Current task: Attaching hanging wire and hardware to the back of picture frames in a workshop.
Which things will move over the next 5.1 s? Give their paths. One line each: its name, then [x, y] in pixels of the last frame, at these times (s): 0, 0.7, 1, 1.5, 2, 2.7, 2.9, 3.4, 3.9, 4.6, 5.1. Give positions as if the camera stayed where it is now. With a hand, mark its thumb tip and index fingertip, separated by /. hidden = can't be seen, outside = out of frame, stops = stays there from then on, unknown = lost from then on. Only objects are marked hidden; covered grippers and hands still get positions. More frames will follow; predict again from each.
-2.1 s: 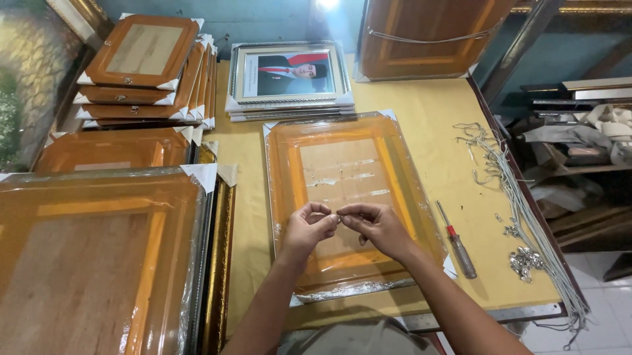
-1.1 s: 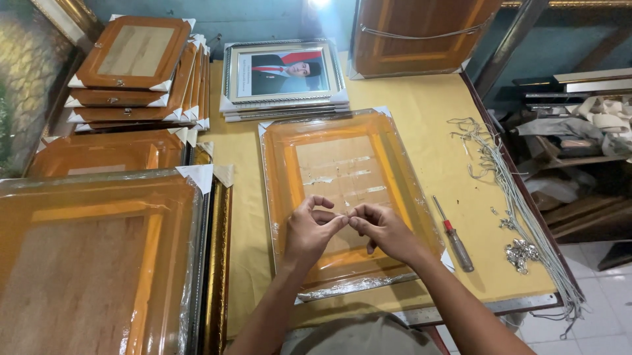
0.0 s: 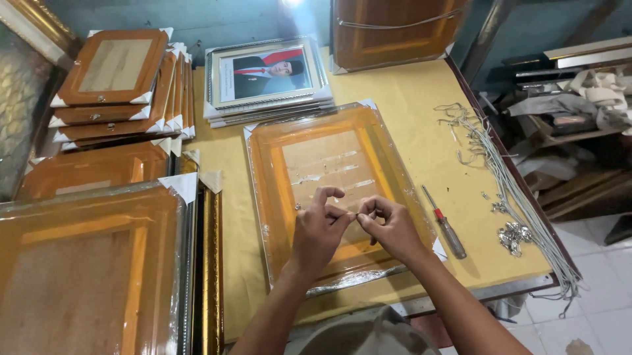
small metal hanger: [355, 215] [487, 227] [540, 230] hidden hidden hidden hidden hidden hidden hidden hidden
small metal hanger: [297, 207] [297, 207] [297, 207] [297, 207] [304, 208] [319, 212] [321, 212] [326, 215] [327, 222] stops
left hand: [349, 215]/[341, 198] [474, 241]/[475, 208] [494, 233]/[488, 202] [365, 225]/[366, 227] [305, 208]/[305, 209] [316, 212]/[315, 211] [315, 211]/[315, 213] [326, 217]/[323, 213] [325, 226]/[327, 221] stops
right hand: [359, 216]/[361, 217] [483, 231]/[484, 234] [545, 237]/[539, 232] [444, 211]/[437, 208] [326, 226]/[323, 221] [328, 219]/[325, 210] [330, 218]/[325, 210] [326, 219]/[323, 211] [326, 224]/[320, 217] [327, 221]/[324, 217] [327, 222]/[325, 219]

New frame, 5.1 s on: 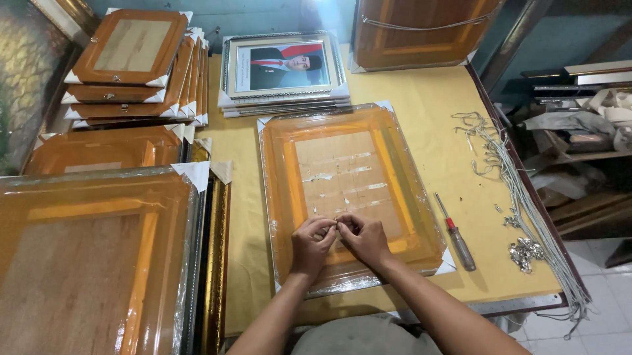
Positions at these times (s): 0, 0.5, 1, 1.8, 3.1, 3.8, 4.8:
left hand: [334, 227]/[337, 222] [323, 227]/[327, 215] [333, 222]/[331, 211] [330, 227]/[325, 212] [332, 226]/[321, 217] [334, 230]/[327, 220] [333, 228]/[328, 219]

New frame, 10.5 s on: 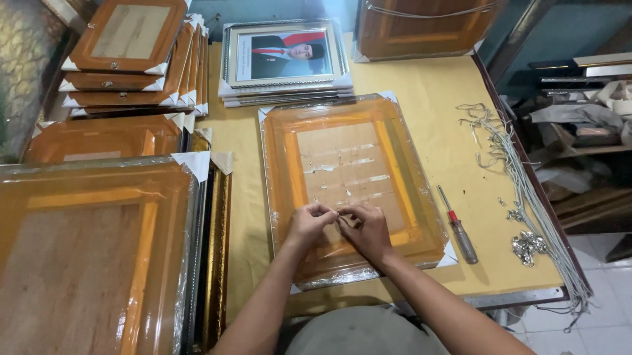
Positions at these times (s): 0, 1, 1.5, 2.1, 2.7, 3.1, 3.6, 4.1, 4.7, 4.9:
small metal hanger: [337, 214] [326, 211] [325, 212] [327, 217] [331, 207] [333, 194] [348, 191] [406, 211] [555, 244] hidden
left hand: [336, 216]/[335, 215] [326, 211]/[326, 209] [323, 211]/[322, 210] [323, 216]/[322, 211] [324, 211]/[329, 212] [326, 196]/[332, 199] [348, 197]/[337, 174] [400, 213]/[405, 211] [512, 247]/[513, 220] [491, 237]/[489, 211]
right hand: [338, 220]/[336, 212] [335, 205]/[336, 202] [333, 211]/[341, 214] [334, 206]/[343, 211] [334, 203]/[336, 202] [338, 196]/[335, 190] [350, 193]/[351, 191] [403, 215]/[406, 217] [557, 249]/[559, 246] [569, 250]/[564, 246]

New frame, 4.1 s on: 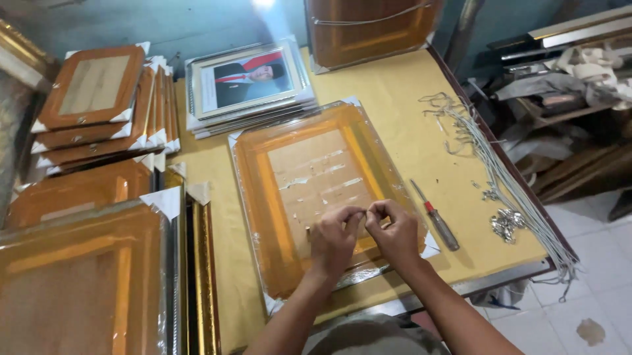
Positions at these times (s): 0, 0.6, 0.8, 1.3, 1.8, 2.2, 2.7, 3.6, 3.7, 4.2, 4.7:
small metal hanger: [366, 211] [524, 217] hidden hidden hidden hidden hidden hidden hidden hidden hidden
small metal hanger: [308, 233] [308, 233] [308, 233] [307, 229] [305, 226] [305, 227] [315, 208] [309, 195] [314, 194] [342, 202] [439, 207]
left hand: [359, 214]/[365, 211] [480, 227]/[477, 201] [458, 221]/[453, 196] [322, 233]/[321, 234] [305, 236]/[309, 233] [300, 237]/[300, 235] [306, 215]/[307, 217] [306, 200]/[301, 202] [311, 204]/[306, 204] [348, 212]/[340, 205] [446, 203]/[444, 188]
right hand: [366, 215]/[370, 216] [526, 222]/[527, 218] [538, 220]/[534, 217] [405, 213]/[402, 211] [323, 220]/[323, 219] [313, 223]/[322, 228] [312, 205]/[316, 211] [307, 201]/[305, 188] [310, 198]/[306, 187] [342, 202]/[342, 201] [448, 212]/[447, 205]

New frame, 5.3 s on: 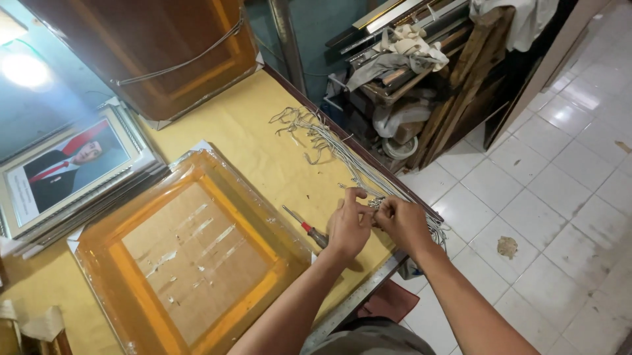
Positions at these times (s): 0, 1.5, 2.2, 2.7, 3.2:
black picture frame with orange-taped back: [193, 258] [31, 220] outside outside outside
left hand: [371, 215]/[365, 197] outside unknown
right hand: [376, 216]/[381, 219] [218, 152]/[194, 165] [14, 323]/[8, 331] outside outside

